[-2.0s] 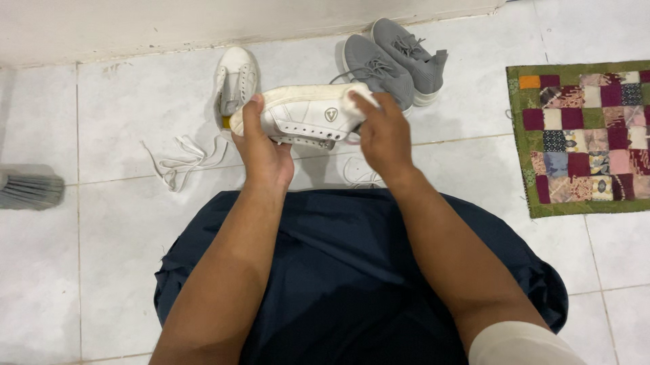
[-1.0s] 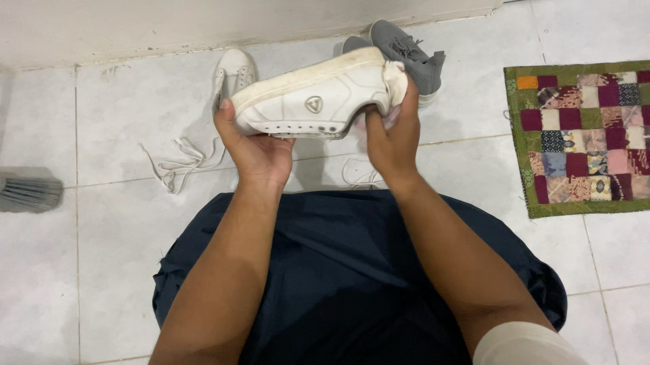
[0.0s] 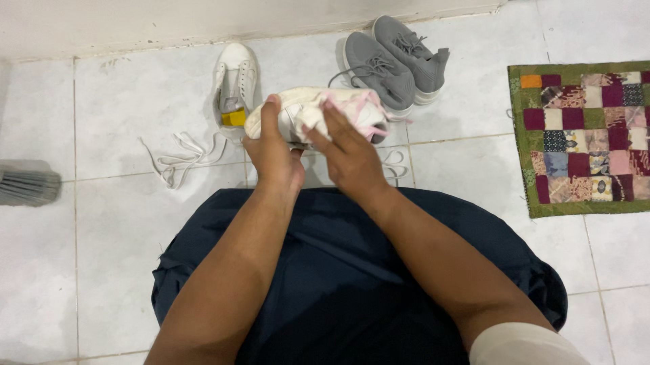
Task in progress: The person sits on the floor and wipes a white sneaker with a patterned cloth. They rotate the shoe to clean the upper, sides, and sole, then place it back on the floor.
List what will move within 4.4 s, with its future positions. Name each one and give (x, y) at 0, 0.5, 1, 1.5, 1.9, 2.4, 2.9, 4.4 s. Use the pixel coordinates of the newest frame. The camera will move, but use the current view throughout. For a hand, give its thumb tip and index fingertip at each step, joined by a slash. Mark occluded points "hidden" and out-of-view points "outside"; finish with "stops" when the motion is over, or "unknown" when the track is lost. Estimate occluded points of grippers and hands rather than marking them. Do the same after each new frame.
white sneaker: (300, 112) (303, 115) (302, 118) (309, 123) (312, 116) (333, 152) (328, 155) (315, 142)
white and pink patterned cloth: (343, 116) (354, 105) (352, 105) (356, 106) (375, 117) (378, 107) (358, 137) (328, 140)
left hand: (271, 101)/(267, 106) (261, 99)/(260, 97) (280, 104)/(263, 103) (298, 113)/(268, 89) (338, 134)/(299, 88) (350, 179)/(352, 124) (311, 155)/(330, 109) (327, 165)/(315, 107)
right hand: (334, 143)/(307, 127) (343, 138)/(344, 117) (342, 128)/(343, 107) (363, 117)/(354, 94) (378, 101)/(386, 81) (385, 96)/(395, 73) (359, 125)/(350, 108) (333, 152)/(330, 133)

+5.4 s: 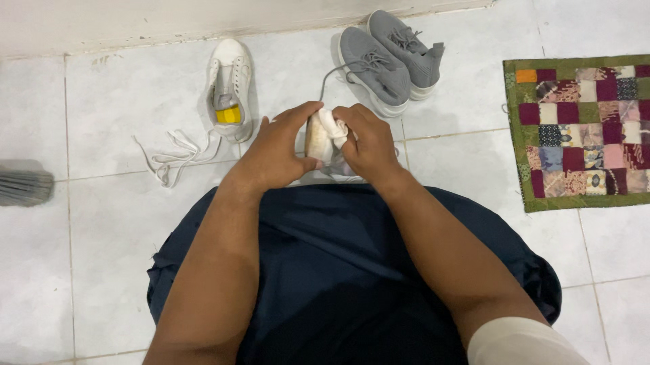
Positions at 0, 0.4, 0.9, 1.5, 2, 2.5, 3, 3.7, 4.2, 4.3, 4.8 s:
white sneaker: (321, 144) (325, 144) (317, 140) (317, 140) (319, 139) (326, 147) (325, 143) (322, 140) (327, 140) (325, 138) (315, 129)
white and pink patterned cloth: (334, 130) (345, 124) (339, 142) (338, 139) (347, 150) (349, 126) (344, 125) (345, 149) (355, 143) (355, 124) (347, 147)
left hand: (321, 169)/(318, 105) (314, 167)/(313, 105) (309, 164)/(308, 102) (314, 161)/(306, 97) (312, 165)/(313, 104) (321, 172)/(326, 111) (323, 168)/(316, 101) (319, 163)/(307, 100) (325, 158)/(306, 100) (327, 154)/(301, 99) (317, 127)/(277, 108)
right hand: (348, 131)/(334, 113) (362, 125)/(347, 113) (344, 136)/(332, 125) (335, 139)/(334, 131) (335, 133)/(340, 128) (338, 118)/(343, 113) (346, 131)/(349, 114) (342, 156)/(336, 150) (354, 139)/(346, 130) (356, 133)/(353, 121) (342, 145)/(343, 133)

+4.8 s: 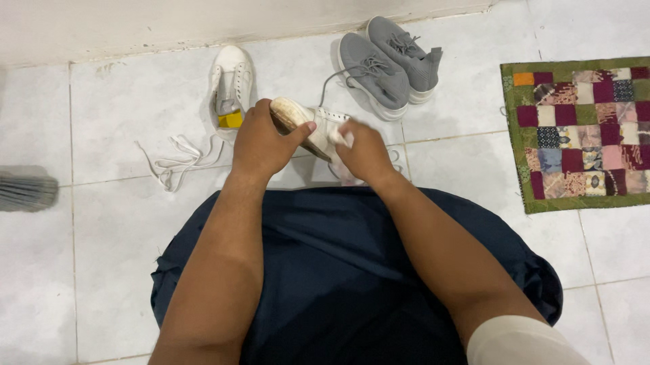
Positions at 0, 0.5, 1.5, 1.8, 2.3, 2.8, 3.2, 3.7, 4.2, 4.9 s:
white and pink patterned cloth: (344, 147) (344, 145) (347, 138) (343, 141) (328, 125) (334, 171) (334, 130) (358, 102) (345, 125) (356, 137)
left hand: (314, 127)/(275, 109) (313, 126)/(273, 111) (311, 129)/(270, 110) (309, 125)/(269, 114) (308, 123)/(267, 111) (309, 124)/(269, 112) (310, 124)/(270, 110) (311, 124)/(272, 110) (310, 124)/(275, 114) (298, 135)/(273, 107)
right hand: (339, 145)/(341, 134) (341, 138)/(343, 125) (348, 126)/(349, 107) (345, 141)/(339, 120) (333, 149)/(327, 131) (333, 161)/(333, 149) (333, 141)/(331, 128) (353, 118)/(357, 107) (336, 144)/(336, 134) (349, 152)/(355, 146)

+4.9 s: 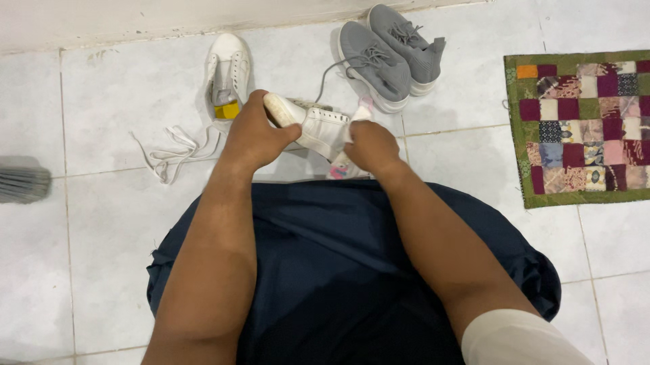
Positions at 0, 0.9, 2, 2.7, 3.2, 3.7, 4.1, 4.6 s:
white sneaker: (310, 125) (299, 130) (296, 93) (318, 125) (290, 102) (279, 105) (235, 101) (325, 127)
white and pink patterned cloth: (355, 132) (368, 143) (334, 114) (335, 118) (321, 173) (308, 144) (319, 157) (340, 114)
left hand: (298, 129)/(272, 100) (256, 130)/(260, 87) (296, 105)/(306, 106) (315, 111)/(322, 114) (277, 90)/(289, 89) (264, 87)/(274, 86) (218, 88)/(233, 91) (320, 118)/(327, 117)
right hand: (348, 146)/(354, 141) (378, 128)/(372, 117) (315, 155)/(315, 118) (341, 126)/(329, 96) (320, 175)/(298, 161) (312, 164)/(298, 130) (324, 161)/(302, 141) (341, 111)/(345, 81)

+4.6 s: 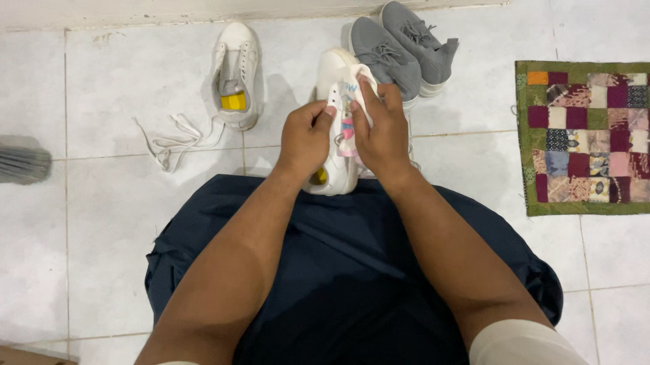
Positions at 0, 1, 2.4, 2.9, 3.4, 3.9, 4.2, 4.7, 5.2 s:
white sneaker: (335, 122) (333, 115) (315, 131) (309, 115) (348, 70) (339, 75) (335, 79) (333, 69) (320, 93)
white and pink patterned cloth: (352, 109) (357, 107) (335, 128) (341, 117) (373, 121) (373, 109) (372, 106) (371, 96) (340, 106)
left hand: (332, 112)/(338, 111) (335, 119)/(340, 122) (309, 110)/(316, 112) (314, 105)/(319, 108) (332, 116)/(290, 81) (326, 124)/(313, 65) (329, 94)/(322, 62) (356, 110)/(343, 89) (326, 115)/(336, 97)
right hand: (354, 106)/(361, 76) (364, 100)/(377, 70) (337, 129)/(329, 106) (327, 155)/(337, 115) (374, 111)/(371, 101) (366, 114)/(367, 95) (365, 119)/(360, 101) (359, 127)/(368, 95) (343, 124)/(342, 96)

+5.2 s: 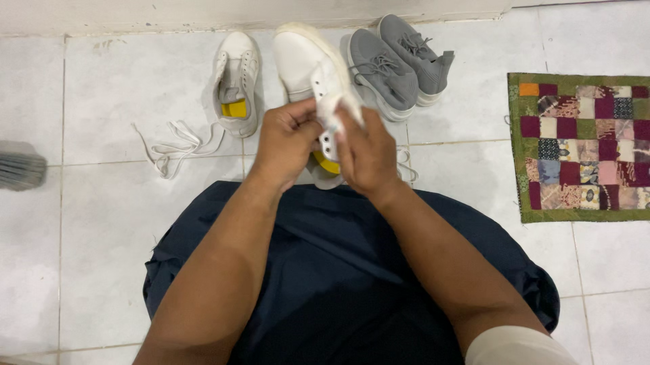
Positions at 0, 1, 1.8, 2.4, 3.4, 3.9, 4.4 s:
white sneaker: (317, 101) (335, 132) (323, 103) (291, 90) (278, 88) (279, 91) (304, 102)
white and pink patterned cloth: (337, 114) (345, 105) (347, 115) (319, 141) stops
left hand: (323, 123)/(333, 105) (338, 138)/(346, 128) (323, 115)/(328, 94) (278, 93)/(279, 78) (264, 93)/(267, 72) (271, 101)/(276, 78) (285, 97)/(300, 92)
right hand: (340, 132)/(339, 104) (347, 120)/(343, 94) (346, 128)/(345, 99) (319, 154)/(313, 128) (314, 159)/(323, 123) (315, 153)/(318, 124) (322, 151)/(319, 127)

